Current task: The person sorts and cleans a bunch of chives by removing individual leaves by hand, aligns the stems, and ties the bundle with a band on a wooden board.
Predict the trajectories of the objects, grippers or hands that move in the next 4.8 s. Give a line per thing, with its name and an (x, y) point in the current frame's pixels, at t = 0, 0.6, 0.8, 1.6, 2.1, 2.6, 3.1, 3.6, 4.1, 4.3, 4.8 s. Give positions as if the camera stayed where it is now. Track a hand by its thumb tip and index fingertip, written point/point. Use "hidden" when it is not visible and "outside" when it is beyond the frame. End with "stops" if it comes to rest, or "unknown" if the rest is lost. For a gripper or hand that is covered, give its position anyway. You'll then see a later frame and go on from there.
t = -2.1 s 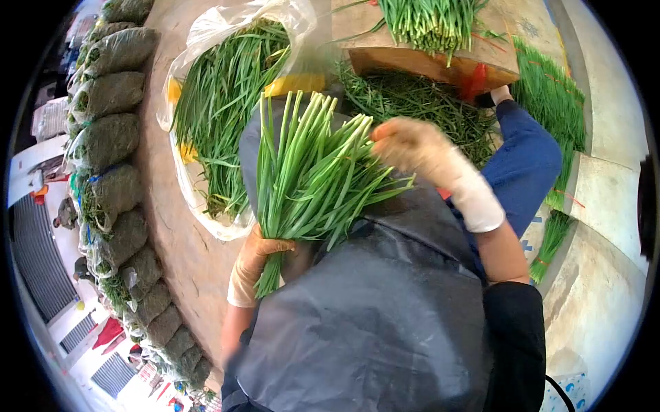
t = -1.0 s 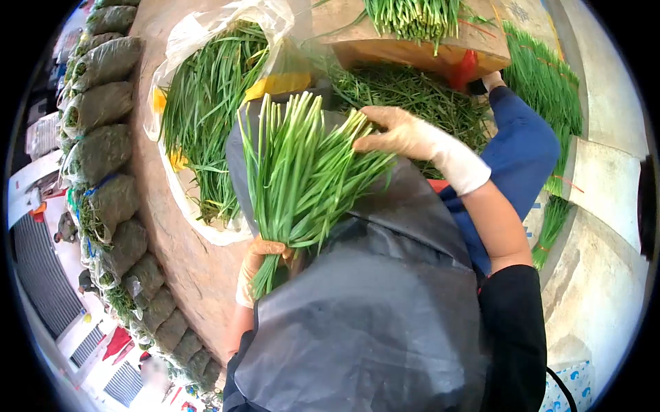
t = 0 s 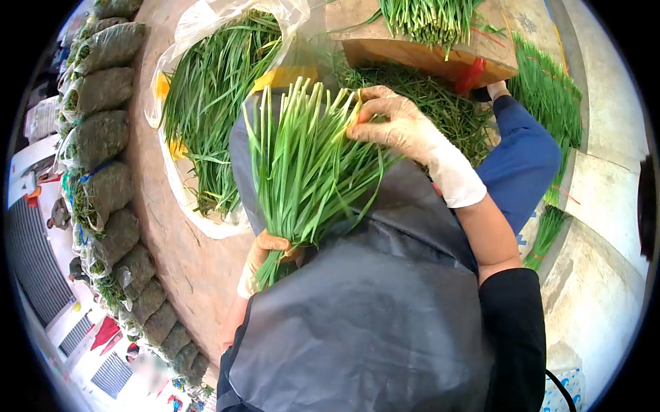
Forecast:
left hand: (281, 245)/(302, 217) (282, 244)/(301, 220) (282, 244)/(298, 223) (287, 240)/(300, 222) (271, 235)/(303, 221) (271, 239)/(302, 223) (269, 239)/(304, 226) (265, 243)/(299, 234) stops
right hand: (351, 139)/(352, 117) (347, 149)/(347, 135) (415, 99)/(398, 96) (400, 109)/(400, 123) (366, 171)/(369, 141) (394, 116)/(385, 124) (357, 164)/(358, 131) (329, 187)/(329, 169) (416, 104)/(418, 92) (351, 157)/(345, 142) (332, 173)/(327, 165)

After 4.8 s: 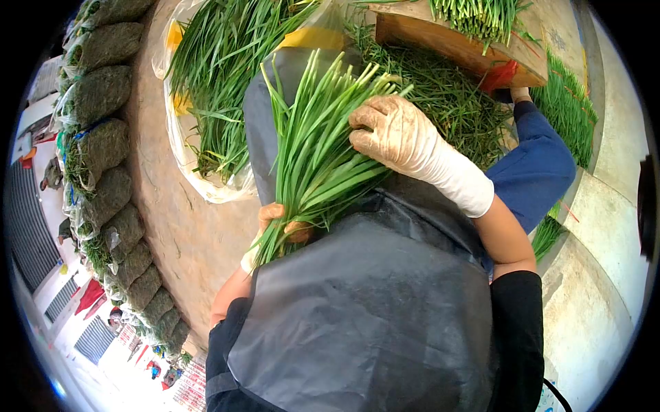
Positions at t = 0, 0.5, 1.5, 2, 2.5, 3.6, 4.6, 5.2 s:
bunch of green chives: (320, 149) (330, 149) (326, 149) (316, 150) (318, 148) (309, 148) (337, 124) (297, 125)
left hand: (279, 211)/(317, 206) (279, 214)/(314, 206) (278, 220)/(311, 208) (278, 223)/(310, 209) (278, 221)/(309, 206) (275, 222)/(303, 202) (242, 174)/(259, 132) (230, 172)/(254, 128)
right hand: (364, 144)/(361, 134) (425, 121)/(420, 96) (454, 94)/(457, 85) (354, 156)/(356, 147) (415, 110)/(392, 103) (395, 148)/(392, 141) (444, 86)/(427, 87) (394, 114)/(400, 73)

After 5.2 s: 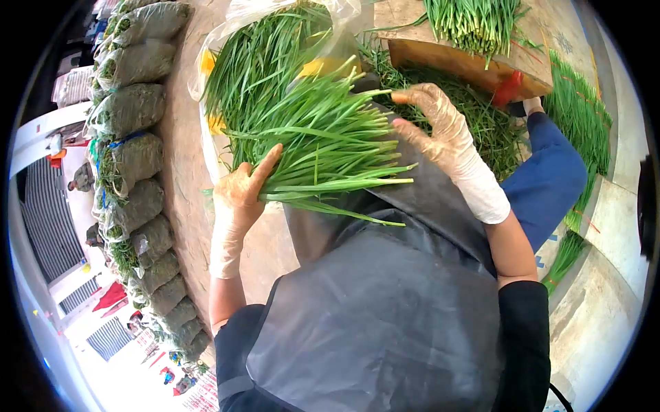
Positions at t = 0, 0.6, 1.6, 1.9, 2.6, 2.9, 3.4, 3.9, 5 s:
bunch of green chives: (315, 144) (361, 82) (406, 14) outside outside (390, 0) (326, 9) (275, 20) outside
left hand: (257, 183)/(277, 146) outside (404, 24)/(418, 26) outside outside outside outside (220, 2)/outside (315, 44)/(343, 11)
right hand: (394, 132)/(397, 95) (348, 53)/(338, 15) (406, 71)/(418, 25) (392, 3)/outside outside (468, 17)/outside (490, 150)/(491, 153) (397, 127)/outside (384, 90)/(409, 29)

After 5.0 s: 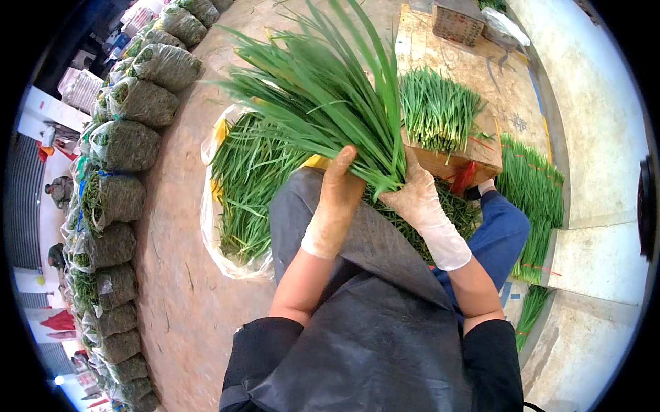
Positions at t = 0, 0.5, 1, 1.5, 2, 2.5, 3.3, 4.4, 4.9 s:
bunch of green chives: (335, 108) (337, 133) (347, 154) (349, 178) (355, 180) (358, 211) (361, 215) (360, 229) (358, 228)
left hand: (347, 149)/(359, 125) (386, 188)/(383, 169) (365, 226)/(362, 217) (364, 266)/(362, 253) (363, 265)/(359, 248) (345, 289)/(345, 267) (326, 290)/(324, 258) (301, 280)/(307, 241) (299, 275)/(302, 238)
right hand: (376, 183)/(397, 140) (359, 198)/(377, 161) (401, 185)/(407, 166) (366, 197)/(388, 184) (402, 154)/(405, 139) (368, 174)/(368, 157) (410, 220)/(404, 204) (456, 197)/(452, 178) (442, 221)/(445, 198)

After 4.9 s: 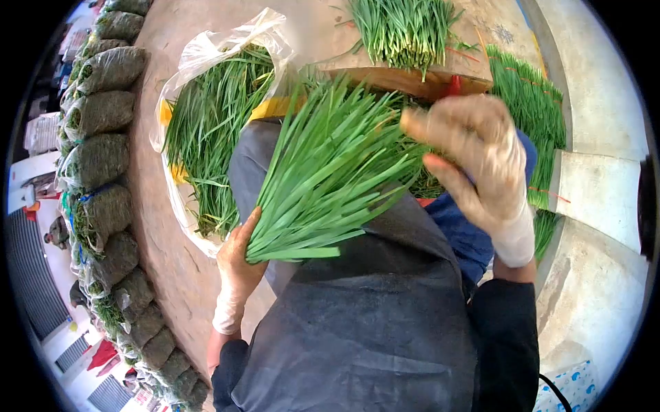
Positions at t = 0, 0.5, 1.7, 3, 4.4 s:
bunch of green chives: (320, 180) (325, 190) (314, 194) (284, 188) (297, 183)
left hand: (267, 249)/(255, 210) (267, 248)/(257, 213) (275, 248)/(261, 220) (277, 262)/(271, 237) (298, 270)/(293, 237)
right hand: (409, 173)/(410, 136) (429, 139)/(429, 118) (386, 201)/(394, 178) (430, 140)/(436, 127) (356, 149)/(364, 141)

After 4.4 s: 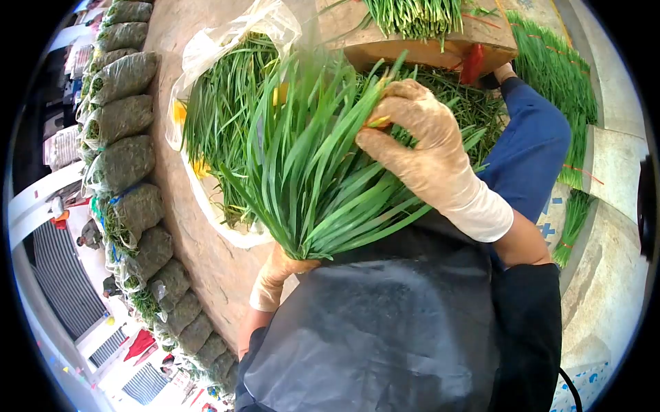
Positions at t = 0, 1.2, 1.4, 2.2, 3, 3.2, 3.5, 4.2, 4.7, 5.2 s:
bunch of green chives: (315, 170) (313, 166) (311, 166) (315, 158) (311, 128) (311, 124) (307, 123) (287, 106) (307, 116) (307, 114)
left hand: (320, 260)/(314, 226) (314, 268)/(313, 224) (312, 263)/(312, 230) (314, 259)/(331, 228) (336, 232)/(343, 208) (336, 208)/(346, 184) (312, 187)/(339, 163) (326, 194)/(330, 162) (340, 224)/(352, 193) (349, 216)/(358, 185)
right hand: (361, 136)/(369, 127) (383, 186)/(381, 170) (437, 181)/(434, 175) (362, 206)/(356, 189) (337, 152)/(352, 144) (365, 133)/(382, 138) (373, 187)/(375, 185) (411, 121)/(405, 104) (335, 158)/(337, 123) (328, 138)/(329, 113)

